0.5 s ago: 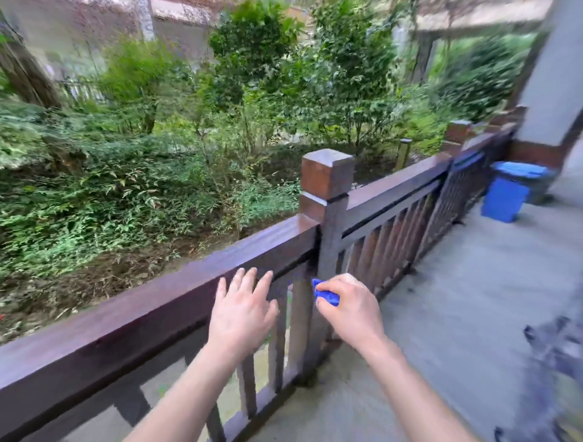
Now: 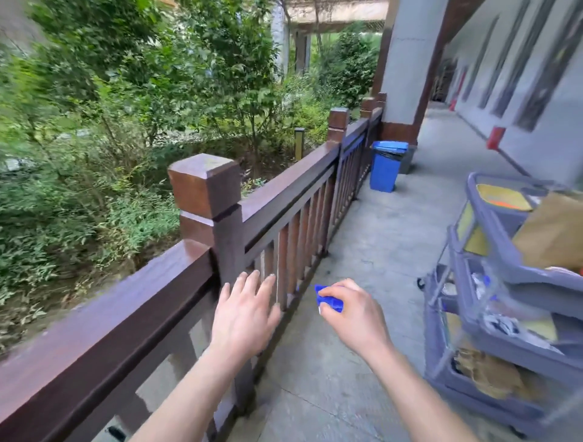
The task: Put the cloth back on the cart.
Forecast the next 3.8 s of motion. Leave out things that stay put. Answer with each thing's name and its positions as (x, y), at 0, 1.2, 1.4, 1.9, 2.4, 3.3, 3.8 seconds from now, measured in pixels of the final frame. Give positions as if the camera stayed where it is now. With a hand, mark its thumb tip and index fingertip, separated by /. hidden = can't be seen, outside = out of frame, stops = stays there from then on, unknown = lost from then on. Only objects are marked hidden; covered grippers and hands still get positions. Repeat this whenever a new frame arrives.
blue cloth: (329, 299) (430, 220) (435, 213) (443, 191) (476, 192) (508, 189) (506, 200)
left hand: (275, 303)/(270, 275) (393, 210)/(388, 201) (399, 204)/(395, 195) (411, 182)/(413, 176) (447, 182)/(451, 177) (487, 191)/(494, 196) (486, 197)/(491, 204)
right hand: (324, 304)/(320, 297) (426, 223)/(423, 220) (431, 215)/(429, 212) (439, 192)/(439, 190) (471, 194)/(472, 190) (504, 189)/(514, 188) (495, 198)/(508, 203)

